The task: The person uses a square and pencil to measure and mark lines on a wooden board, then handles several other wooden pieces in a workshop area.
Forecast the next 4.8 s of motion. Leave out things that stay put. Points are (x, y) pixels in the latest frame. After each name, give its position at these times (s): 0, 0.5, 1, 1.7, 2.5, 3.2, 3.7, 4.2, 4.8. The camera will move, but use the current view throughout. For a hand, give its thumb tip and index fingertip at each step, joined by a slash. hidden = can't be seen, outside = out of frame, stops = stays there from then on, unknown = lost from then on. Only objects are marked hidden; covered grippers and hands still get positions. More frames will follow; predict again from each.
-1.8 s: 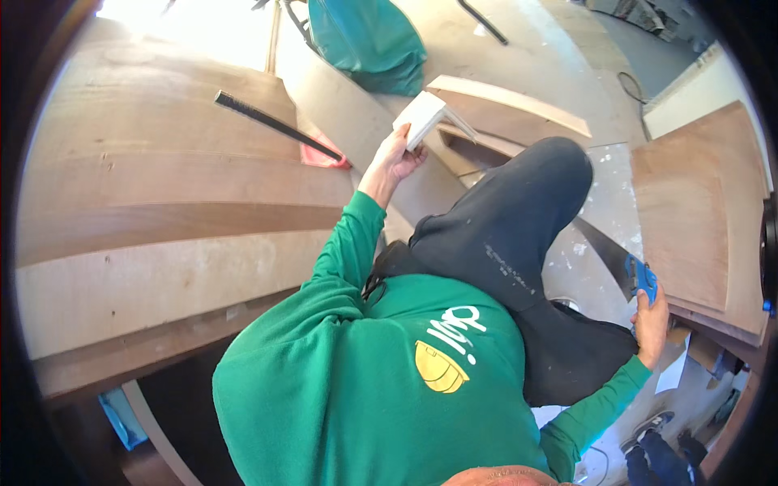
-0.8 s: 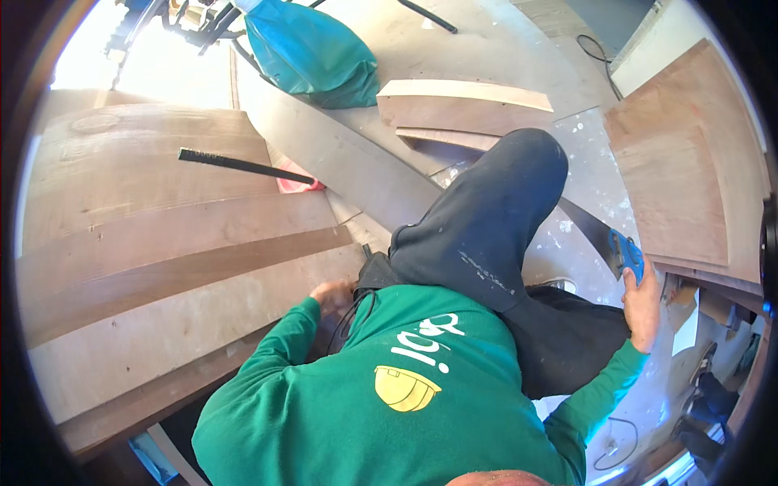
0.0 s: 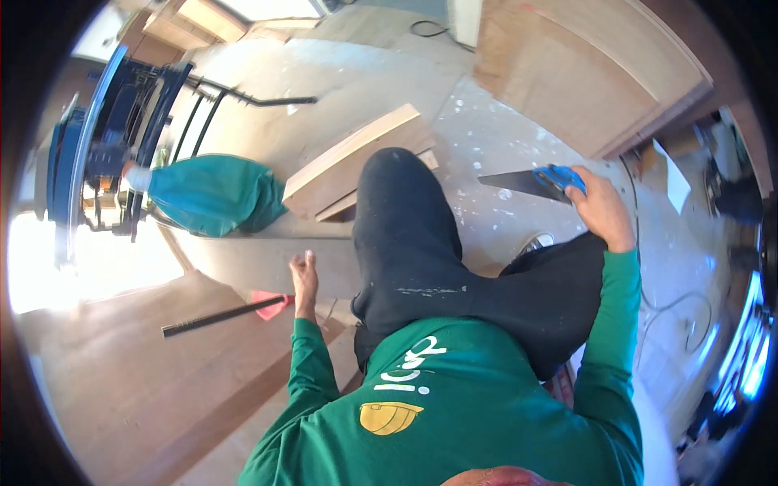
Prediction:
hand saw with blue handle: (535, 182) (565, 184) (550, 199) (566, 204) stops
long L-shaped plywood piece: (350, 158) (352, 156) (382, 105) (562, 84) (515, 90) (510, 83) stops
left hand: (310, 252)/(296, 256) (287, 184)/(300, 185) (293, 92)/(299, 95) (463, 21)/(463, 26) (519, 82)/(508, 58) (499, 84)/(489, 70) (517, 425)/(548, 430) (486, 40)/(481, 15) (495, 135)/(512, 102)
right hand: (573, 186)/(575, 168) (614, 234)/(609, 235) (583, 272)/(576, 264) (666, 130)/(648, 130) (634, 139)/(640, 144) (615, 126)/(632, 121) (597, 113)/(612, 102) (581, 156)/(585, 154) (517, 196)/(511, 189)

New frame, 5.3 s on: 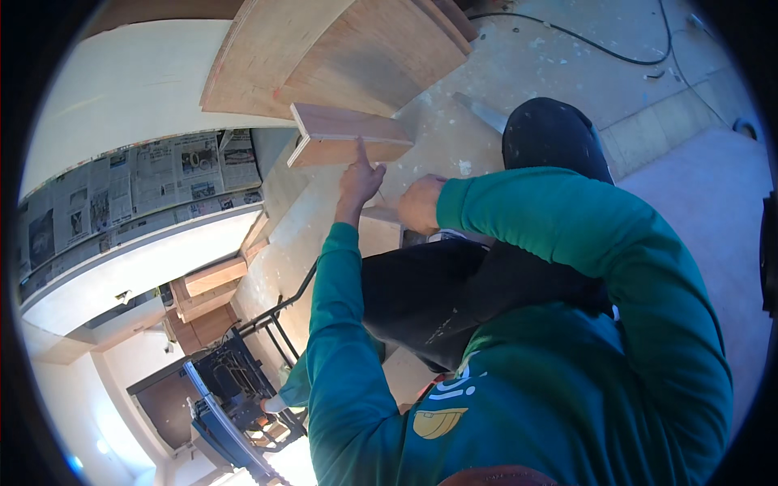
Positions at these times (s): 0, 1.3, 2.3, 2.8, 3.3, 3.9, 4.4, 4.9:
long L-shaped plywood piece: (348, 135) (348, 135) (348, 135) (348, 135) (344, 133) (358, 136) (352, 140) (337, 165)
left hand: (383, 166)/(356, 136) (383, 164)/(355, 137) (387, 165)/(361, 136) (390, 166)/(368, 138) (318, 122)/(303, 121) (296, 134)/(291, 122) (292, 146)/(282, 136) (296, 204)/(281, 198)
right hand: (435, 222)/(429, 216) (442, 228)/(436, 221) (442, 225)/(439, 218) (434, 234)/(426, 226) (418, 223)/(418, 218) (430, 209)/(428, 193) (445, 193)/(447, 189) (435, 211)/(439, 200)

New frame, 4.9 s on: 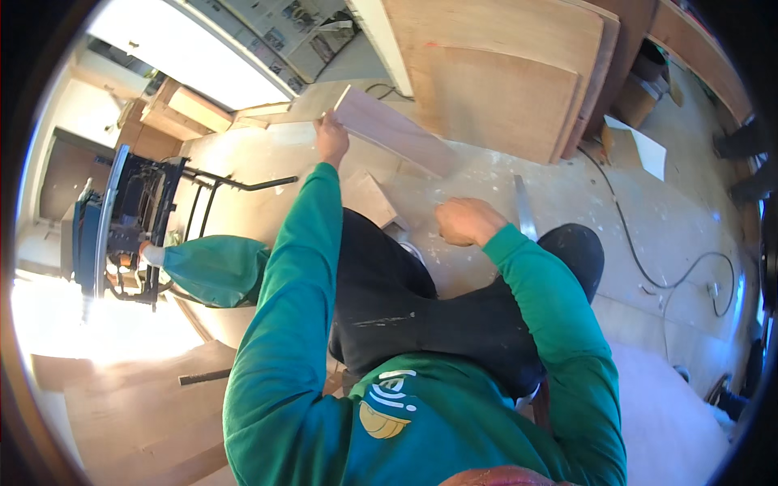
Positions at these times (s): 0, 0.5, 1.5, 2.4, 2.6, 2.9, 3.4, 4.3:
left hand: (338, 123)/(333, 107) (333, 133)/(325, 120) (322, 141)/(311, 130) (351, 146)/(310, 126) (354, 144)/(312, 122) (354, 144)/(310, 123) (355, 142)/(313, 119) (321, 124)/(313, 119)
right hand: (447, 230)/(453, 225) (453, 227)/(458, 221) (455, 232)/(453, 231) (446, 236)/(442, 232) stops

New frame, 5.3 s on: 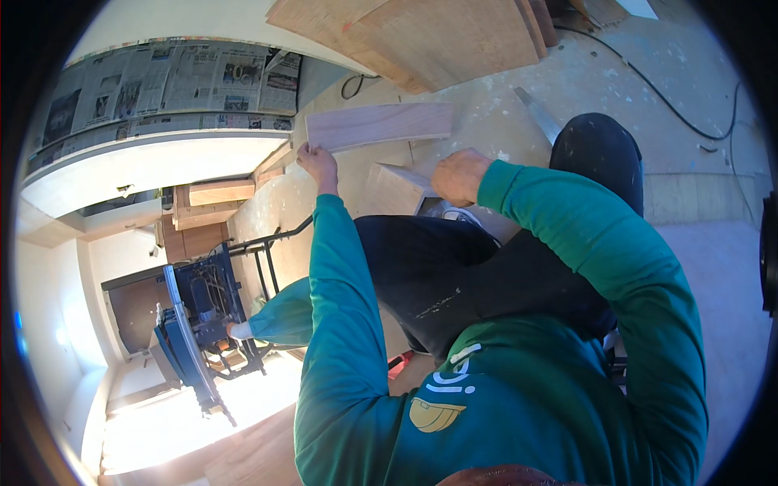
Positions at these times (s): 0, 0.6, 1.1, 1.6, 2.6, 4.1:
long L-shaped plywood piece: (378, 125) (379, 123) (377, 125) (379, 125) (379, 124) (412, 111)
left hand: (315, 148)/(307, 142) (315, 148)/(308, 144) (314, 148)/(307, 144) (314, 147)/(307, 144) (316, 147)/(308, 144) (396, 103)/(366, 88)
right hand: (463, 190)/(460, 188) (463, 190)/(460, 188) (464, 194)/(458, 188) (465, 193)/(460, 189) (466, 192)/(458, 186) (441, 216)/(429, 205)

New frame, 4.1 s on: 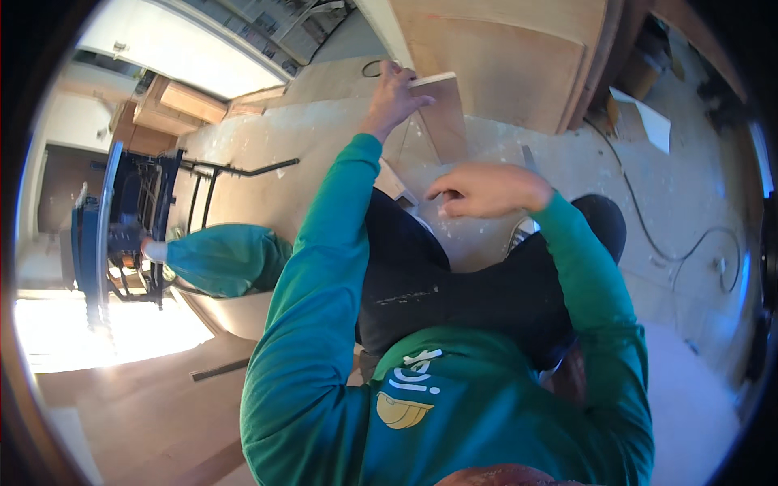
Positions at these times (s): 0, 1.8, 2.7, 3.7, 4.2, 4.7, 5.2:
left hand: (435, 101)/(417, 74) (385, 104)/(384, 109) (411, 146)/(404, 154) (483, 226)/(480, 210) stops

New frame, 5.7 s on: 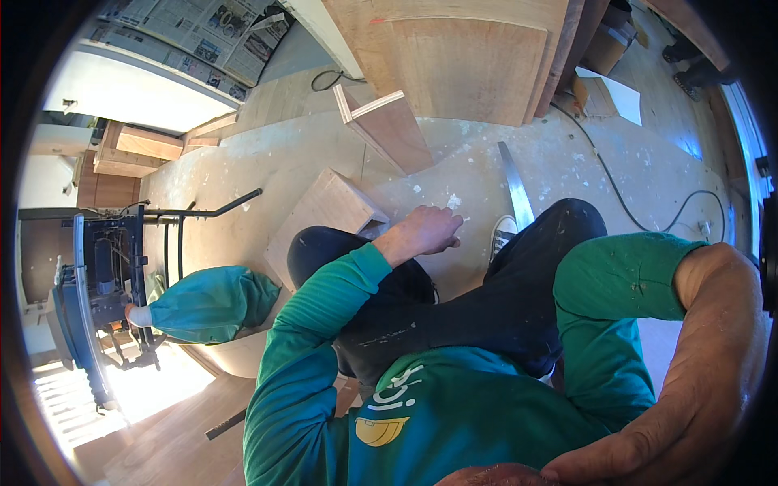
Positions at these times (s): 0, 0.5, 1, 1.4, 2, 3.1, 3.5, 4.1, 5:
left hand: (454, 244)/(450, 228) (453, 244)/(448, 229) (455, 245)/(449, 229) (454, 245)/(450, 229) (454, 245)/(449, 229) (394, 154)/(370, 107) unknown
right hand: (556, 484)/(534, 485) outside outside outside outside outside outside outside outside

